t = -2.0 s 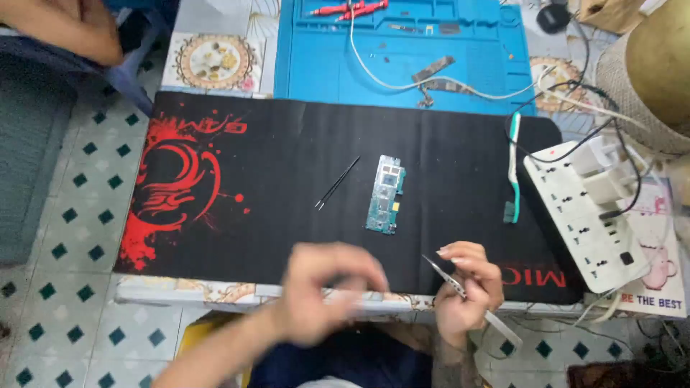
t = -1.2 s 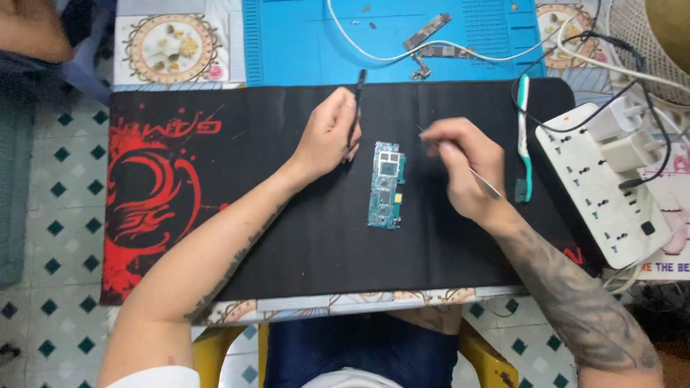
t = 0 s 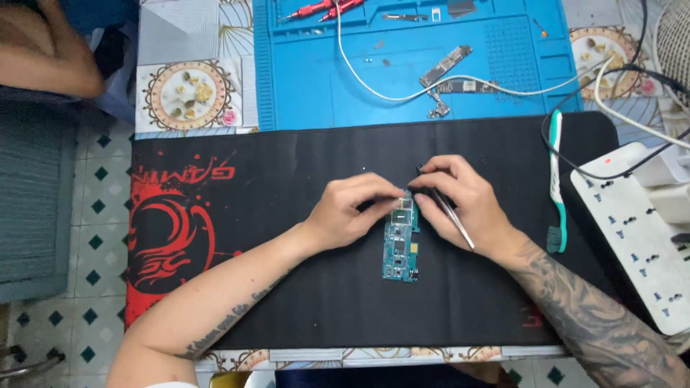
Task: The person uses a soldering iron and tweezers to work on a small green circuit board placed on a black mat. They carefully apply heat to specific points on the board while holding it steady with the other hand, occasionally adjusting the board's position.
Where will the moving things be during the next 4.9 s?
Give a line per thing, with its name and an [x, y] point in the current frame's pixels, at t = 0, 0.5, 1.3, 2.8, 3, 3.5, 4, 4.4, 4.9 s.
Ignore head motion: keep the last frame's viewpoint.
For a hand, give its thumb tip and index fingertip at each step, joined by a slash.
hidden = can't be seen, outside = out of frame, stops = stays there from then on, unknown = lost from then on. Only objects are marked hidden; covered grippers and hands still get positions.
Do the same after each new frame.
slim silver metal tool: [445, 208] [434, 211] [473, 215] [472, 232] [469, 230] [470, 233] [472, 230] [472, 230] [468, 235]
left hand: [397, 200]/[404, 194] [401, 207]/[407, 201] [401, 211]/[394, 211] stops
right hand: [421, 192]/[416, 185] [415, 199]/[411, 198] [423, 208]/[432, 212] [422, 220]/[431, 227] [421, 221]/[432, 228] [425, 222]/[432, 229] [424, 230]/[434, 237] [425, 225]/[432, 232] [426, 221]/[432, 231]

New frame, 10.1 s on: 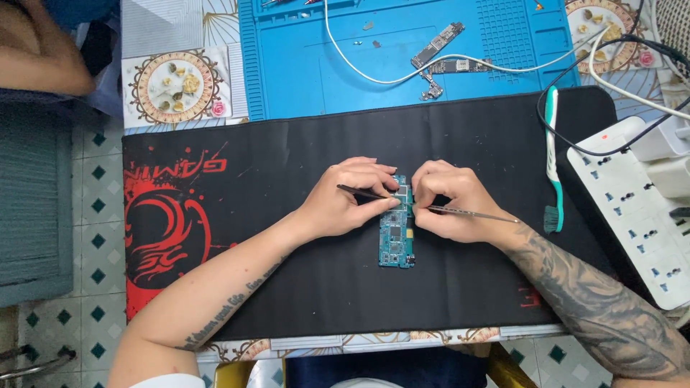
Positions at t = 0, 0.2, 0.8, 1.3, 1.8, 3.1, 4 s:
black tweezers: [367, 194] [367, 193] [367, 193] [367, 195] [367, 193] [354, 187] [351, 189]
slim silver metal tool: [464, 212] [461, 216] [461, 220] [463, 219] [459, 226] [450, 214] [444, 217]
left hand: [394, 202]/[389, 201] [394, 202]/[390, 201] [395, 202]/[390, 201] [394, 203]/[389, 202] [396, 204]/[389, 201] [384, 199]/[377, 201] [379, 204]/[372, 204]
right hand: [414, 205]/[426, 215] [411, 207]/[427, 216] [415, 207]/[426, 215] [414, 206]/[426, 216] [414, 211]/[425, 222] [402, 205]/[411, 213] [396, 211]/[407, 219]

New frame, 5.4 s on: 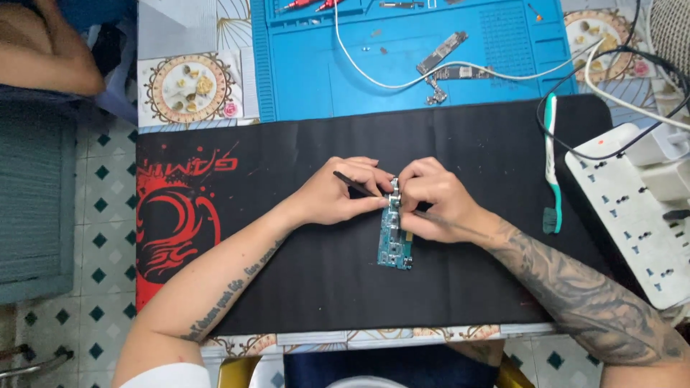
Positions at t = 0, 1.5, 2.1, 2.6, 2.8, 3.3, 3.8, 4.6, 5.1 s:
small green circuit board: [395, 224] [394, 226] [410, 227] [424, 223] [434, 226] stops
black tweezers: [360, 189] [360, 189] [359, 191] [359, 193] [363, 198] [381, 213] stops
slim silver metal tool: [450, 223] [446, 230] [422, 283] [441, 222] [455, 222] [475, 199] [472, 203] [470, 211] [472, 213]
left hand: [387, 202]/[381, 202] [386, 203]/[379, 203] [388, 203]/[385, 200] [393, 202]/[390, 199] [393, 210]/[392, 204] [406, 223]/[400, 220] stops
right hand: [402, 206]/[414, 215] [399, 210]/[410, 220] [388, 271]/[405, 263] [406, 218]/[412, 203] [415, 216]/[415, 207] [446, 184]/[420, 182] [421, 220]/[438, 221] stops

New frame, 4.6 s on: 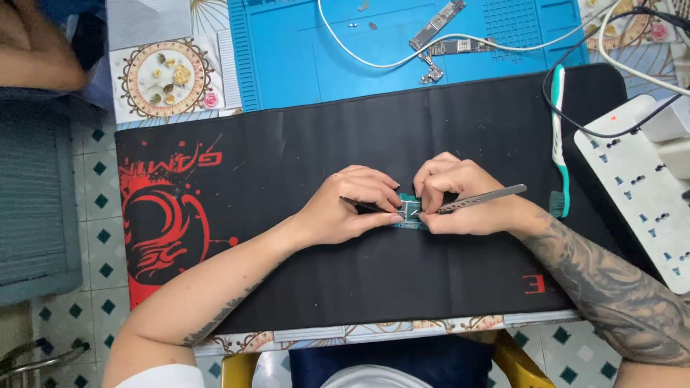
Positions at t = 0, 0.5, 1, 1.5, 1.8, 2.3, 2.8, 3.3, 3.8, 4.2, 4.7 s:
slim silver metal tool: [469, 200] [470, 203] [470, 205] [469, 202] [467, 203] [468, 201] [468, 198] [445, 263] [463, 227] [464, 230] [491, 204]
right hand: [424, 217]/[432, 219] [422, 212]/[431, 217] [422, 218]/[432, 220] [422, 217]/[433, 219] [421, 216]/[432, 218] [422, 213]/[431, 216] [421, 206]/[431, 210] [404, 227]/[429, 235] [411, 211]/[431, 219] [410, 211]/[432, 219] [431, 192]/[447, 202]

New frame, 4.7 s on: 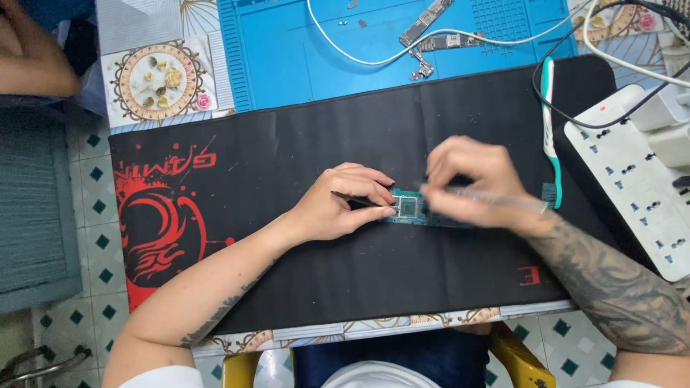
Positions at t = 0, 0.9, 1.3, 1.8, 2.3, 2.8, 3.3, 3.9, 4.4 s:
small green circuit board: [427, 210] [412, 233] [412, 236] [406, 233] stops
slim silver metal tool: [483, 197] [469, 201] [467, 209] [461, 212] [468, 213] [461, 221] stops
left hand: [393, 210]/[388, 211] [410, 259]/[400, 261] [390, 212]/[380, 219] [387, 215]/[376, 220] stops
right hand: [424, 187]/[440, 197] [425, 204]/[432, 202] [416, 204]/[416, 206] [412, 221]/[413, 221] [417, 204]/[420, 206] [409, 219]/[419, 226] [411, 221]/[418, 229] [409, 227]/[419, 234] [410, 226]/[422, 234]

